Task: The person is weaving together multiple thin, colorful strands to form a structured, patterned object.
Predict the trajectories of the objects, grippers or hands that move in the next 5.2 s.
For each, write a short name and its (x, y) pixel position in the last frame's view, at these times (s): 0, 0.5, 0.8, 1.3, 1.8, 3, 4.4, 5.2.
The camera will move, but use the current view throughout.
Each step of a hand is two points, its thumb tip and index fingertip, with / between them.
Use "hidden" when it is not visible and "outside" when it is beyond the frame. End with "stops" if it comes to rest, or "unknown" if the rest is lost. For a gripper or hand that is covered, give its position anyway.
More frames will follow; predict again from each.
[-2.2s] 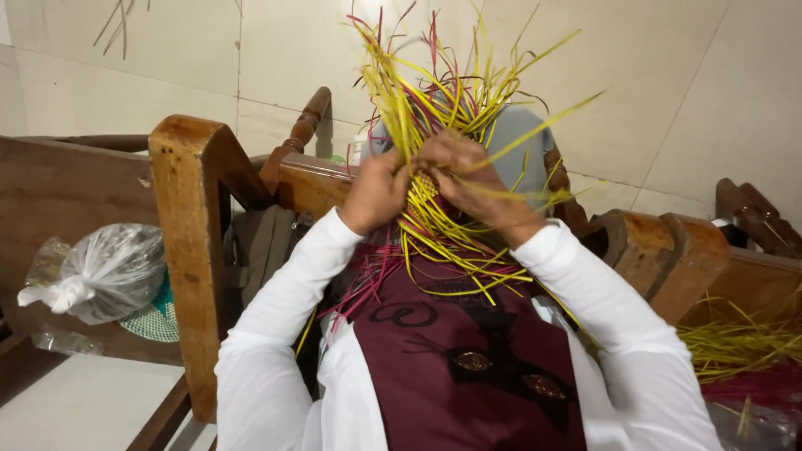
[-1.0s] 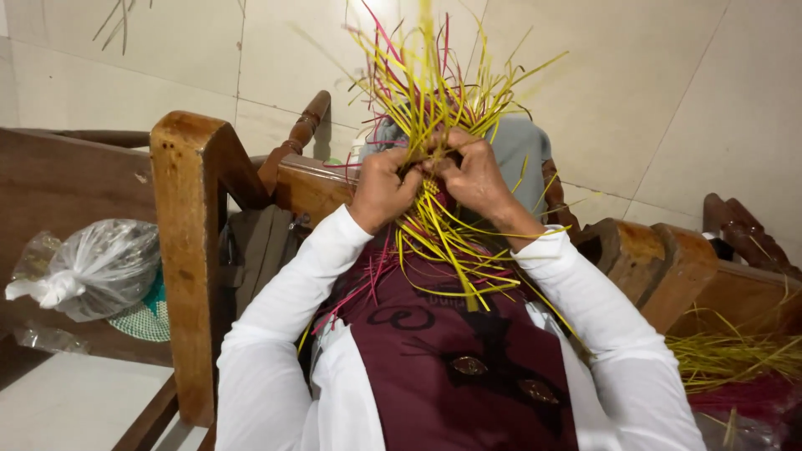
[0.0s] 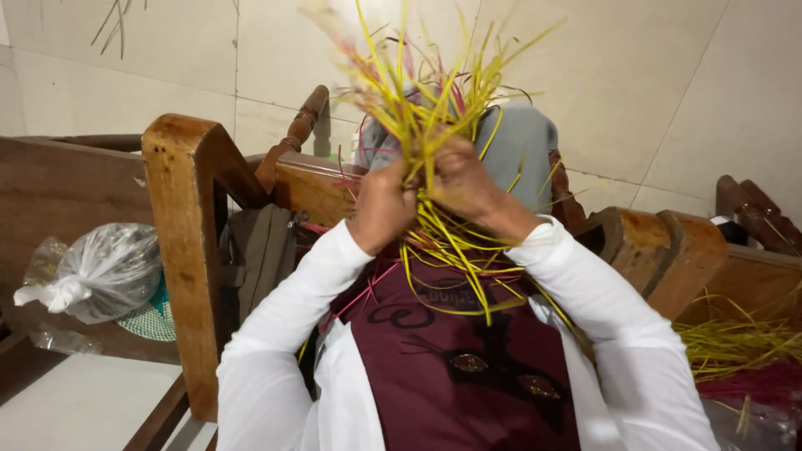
left hand: (414, 178)/(414, 175) (402, 166)/(406, 163) (411, 160)/(407, 155) (410, 161)/(409, 154) (409, 168)/(402, 162) (407, 168)/(411, 165) (409, 149)/(412, 158) (416, 158)/(424, 150)
right hand: (408, 161)/(411, 160) (406, 172)/(404, 167) (421, 217)/(415, 223) (416, 163)/(410, 157) (351, 211)/(340, 212) (411, 152)/(408, 149) (423, 166)/(416, 171) (421, 157)/(425, 149)

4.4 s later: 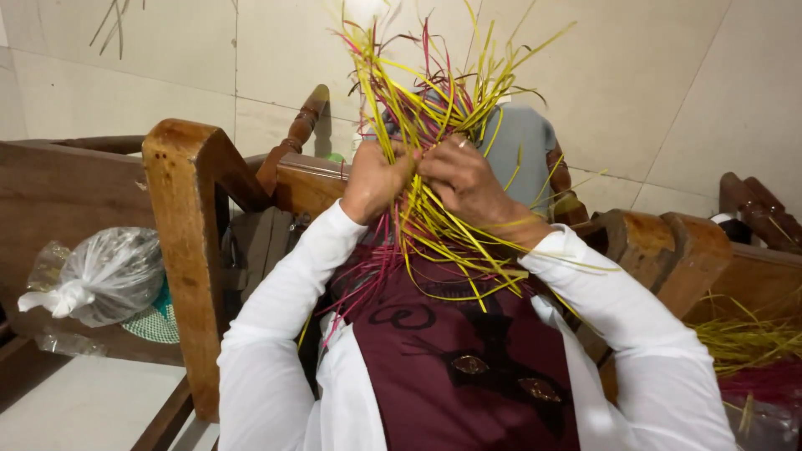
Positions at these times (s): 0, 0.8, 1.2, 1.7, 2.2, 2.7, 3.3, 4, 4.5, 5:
left hand: (410, 152)/(413, 160) (417, 161)/(425, 153) (414, 161)/(415, 162) (418, 163)/(420, 155) (429, 159)/(414, 158) (406, 156)/(406, 165) (412, 156)/(417, 162) (422, 151)/(426, 154) stops
right hand: (424, 169)/(417, 174) (423, 160)/(426, 152) (426, 217)/(420, 221) (426, 164)/(418, 150) (348, 232)/(344, 229) (423, 171)/(428, 149) (421, 166)/(419, 166) (430, 169)/(431, 168) (435, 148)/(436, 144) (435, 155)/(432, 148)

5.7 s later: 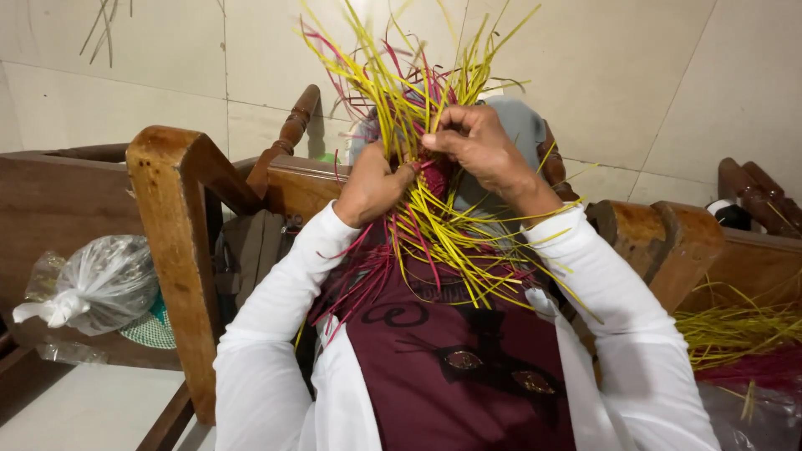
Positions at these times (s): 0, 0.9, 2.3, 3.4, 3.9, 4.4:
yellow and magenta woven piece with loose strands: (427, 164) (427, 166) (426, 159) (409, 176) (410, 173) (412, 170)
left hand: (415, 160)/(416, 164) (417, 170)/(411, 146) (416, 147)/(412, 151) (366, 178)/(371, 174) (376, 181)/(378, 173) (397, 173)/(393, 174)
right hand: (424, 137)/(432, 136) (461, 102)/(462, 108) (424, 192)/(414, 180) (389, 171)/(384, 168) (388, 160)/(384, 157) (387, 149)/(407, 132)

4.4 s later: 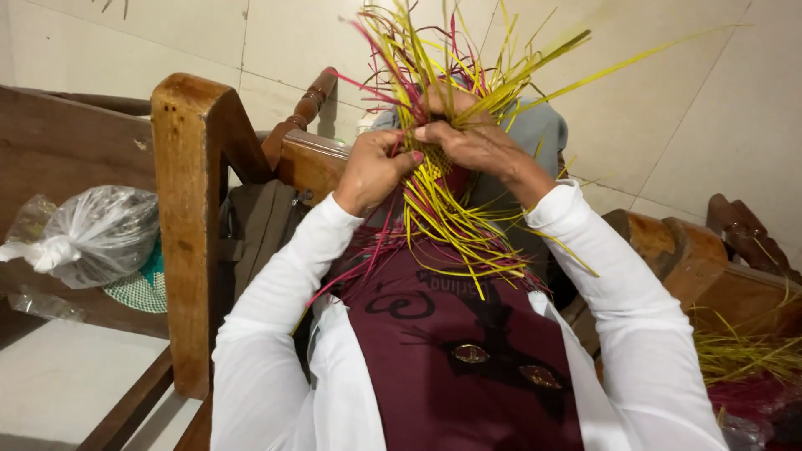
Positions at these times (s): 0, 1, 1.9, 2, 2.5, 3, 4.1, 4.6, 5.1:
left hand: (422, 158)/(419, 157) (399, 171)/(404, 171) (401, 165)/(405, 170) (403, 165)/(408, 164) (403, 166)/(406, 173) (415, 159)/(415, 156) (419, 155)/(421, 167) stops
right hand: (419, 130)/(442, 115) (419, 171)/(411, 156) (404, 139)/(403, 135) (410, 162)/(411, 154) (417, 170)/(412, 175) (417, 160)/(416, 153) (426, 166)/(418, 165) (422, 151)/(424, 155) (422, 168)/(420, 168)

